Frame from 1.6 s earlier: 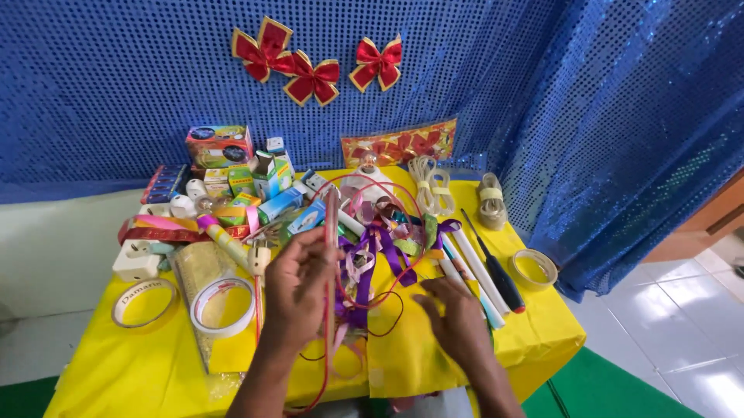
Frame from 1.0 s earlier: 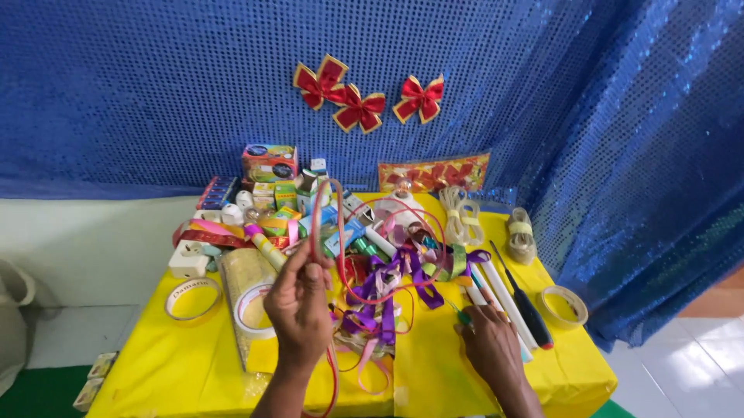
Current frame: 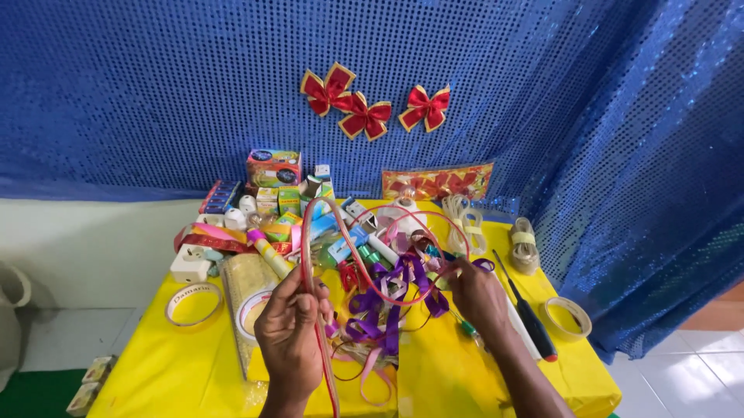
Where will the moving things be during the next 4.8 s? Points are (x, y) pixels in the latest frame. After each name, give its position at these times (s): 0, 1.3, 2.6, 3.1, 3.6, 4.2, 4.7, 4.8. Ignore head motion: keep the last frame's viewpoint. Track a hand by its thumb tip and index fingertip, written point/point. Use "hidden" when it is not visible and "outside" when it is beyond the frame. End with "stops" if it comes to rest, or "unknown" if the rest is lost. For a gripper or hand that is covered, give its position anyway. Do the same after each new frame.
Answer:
red electrical cable with white plug: (343, 232) (428, 276) (362, 229) (365, 238) (430, 264) (426, 239) (469, 192) (470, 198)
left hand: (310, 298)/(306, 264) (422, 302)/(421, 284) (314, 253)/(328, 244) (325, 267)/(339, 261) (389, 313)/(389, 312) (373, 209)/(377, 218) (370, 179)/(375, 169) (374, 179)/(380, 168)
right hand: (449, 275)/(451, 266) (450, 264)/(449, 255) (513, 241)/(501, 244) (429, 256)/(414, 254) (456, 184)/(432, 184) (443, 269)/(420, 257) (489, 243)/(473, 226) (490, 242)/(475, 226)

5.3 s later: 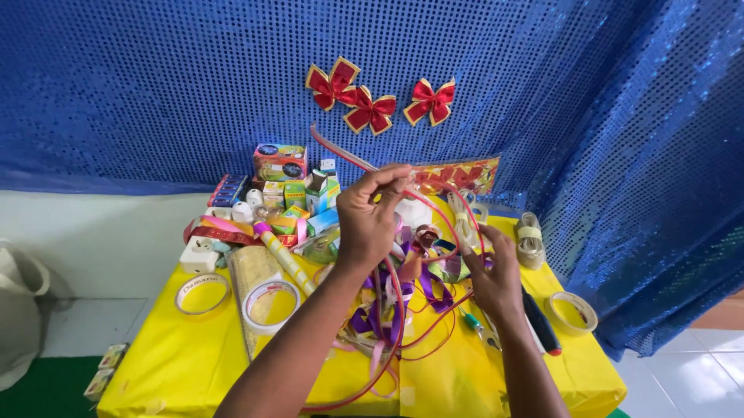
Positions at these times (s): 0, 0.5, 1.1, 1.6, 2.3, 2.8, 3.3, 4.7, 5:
red electrical cable with white plug: (453, 226) (431, 238) (445, 261) (444, 270) (445, 281) (431, 283) (433, 285) (452, 269) (449, 268)
yellow striped tube with pink ends: (295, 269) (295, 269) (302, 281) (301, 279) (294, 221) (256, 208) (150, 227) (431, 268) (428, 276)
left hand: (405, 179)/(409, 169) (416, 217)/(420, 207) (300, 250)/(291, 254) (302, 259)/(294, 258) (308, 227)/(288, 216) (290, 208)/(278, 206) (179, 224)/(158, 219) (448, 268)/(438, 261) (371, 262)/(366, 265)
right hand: (464, 246)/(482, 222) (448, 256)/(444, 247) (500, 247)/(480, 248) (504, 263)/(486, 260) (503, 268)/(487, 264) (504, 270)/(488, 266) (505, 269)/(491, 267) (462, 285)/(472, 280) (447, 286)/(454, 282)

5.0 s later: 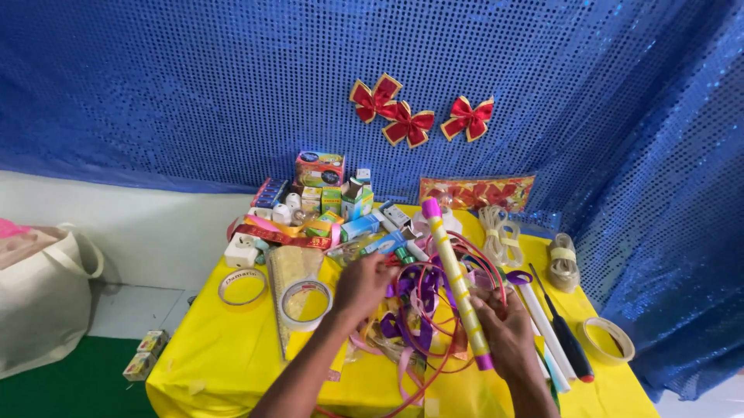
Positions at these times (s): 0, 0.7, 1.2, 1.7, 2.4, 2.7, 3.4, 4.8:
red electrical cable with white plug: (479, 279) (454, 273) (469, 278) (511, 288) (475, 283) (467, 295) stops
yellow striped tube with pink ends: (458, 284) (446, 297) (439, 297) (412, 318) (399, 312) (403, 301) (438, 284) (420, 322)
left hand: (400, 269)/(395, 272) (355, 278)/(353, 271) (333, 264)/(336, 252) (416, 292)/(401, 269) (404, 294)/(389, 268) (412, 286)/(401, 262) (427, 265)/(425, 257) (376, 271)/(378, 251)
right hand: (474, 299)/(481, 296) (462, 305)/(480, 309) (454, 312)/(461, 313) (467, 323)/(474, 325) (467, 320)/(465, 316) (472, 317)/(498, 291) (447, 335)/(435, 319) (450, 376)/(440, 351)

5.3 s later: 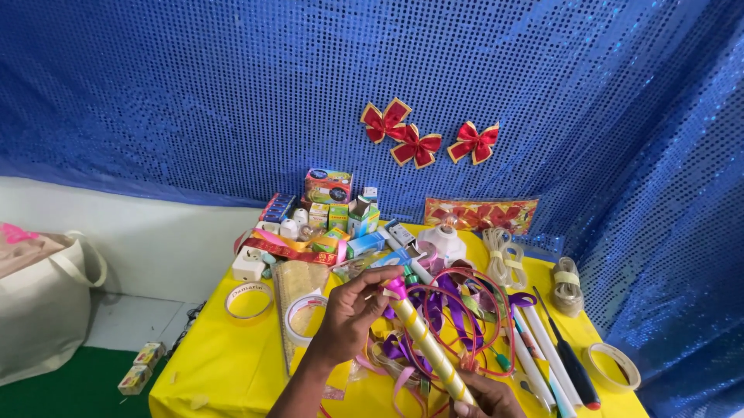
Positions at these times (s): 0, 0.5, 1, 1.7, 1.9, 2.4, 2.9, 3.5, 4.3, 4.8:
yellow striped tube with pink ends: (430, 348) (417, 323) (413, 317) (412, 323) (415, 327) (418, 329) (421, 328) (423, 330) (409, 321) (411, 339)
left hand: (389, 298)/(400, 273) (367, 285)/(371, 259) (368, 298)/(365, 279) (374, 309)/(367, 301) (377, 316)/(370, 308) (380, 326)/(372, 319) (368, 317)/(369, 311) (372, 324)/(368, 313) (369, 325)/(351, 298) (367, 327)/(360, 300)
right hand: (455, 404)/(445, 374) (434, 358)/(428, 339) (386, 305)/(386, 276) (377, 315)/(387, 294) (388, 315)/(390, 299) (412, 295)/(409, 301) (431, 274)/(423, 283) (447, 284)/(434, 290) (393, 331)/(390, 302) (386, 350)/(384, 340)

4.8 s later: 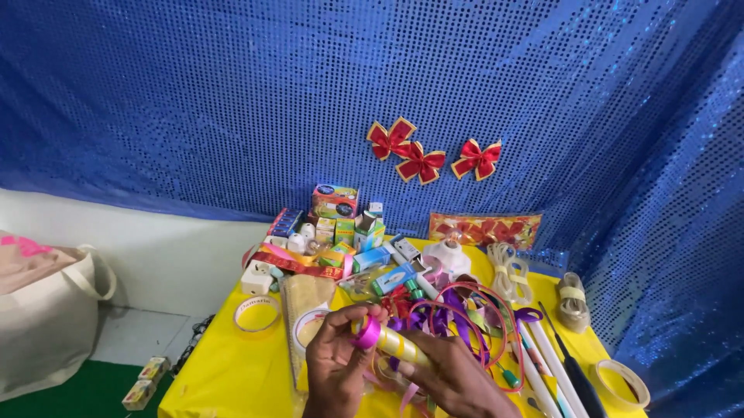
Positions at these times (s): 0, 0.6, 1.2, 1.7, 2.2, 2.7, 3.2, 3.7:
yellow striped tube with pink ends: (416, 354) (419, 357) (431, 369) (428, 370) (440, 363) (432, 370) (433, 379) (446, 382)
left hand: (373, 341)/(366, 314) (373, 349)/(371, 319) (385, 361)/(389, 332) (390, 355)/(391, 333) (382, 353)/(384, 337) (383, 371)/(384, 349) (385, 377)/(385, 360) (379, 374)/(387, 373)
right hand: (392, 364)/(389, 355) (407, 371)/(401, 347) (421, 372)/(407, 365) (423, 378)/(416, 376) (419, 374)/(417, 365) (425, 377)/(420, 381) (429, 378)/(424, 397) (426, 383)/(412, 380)

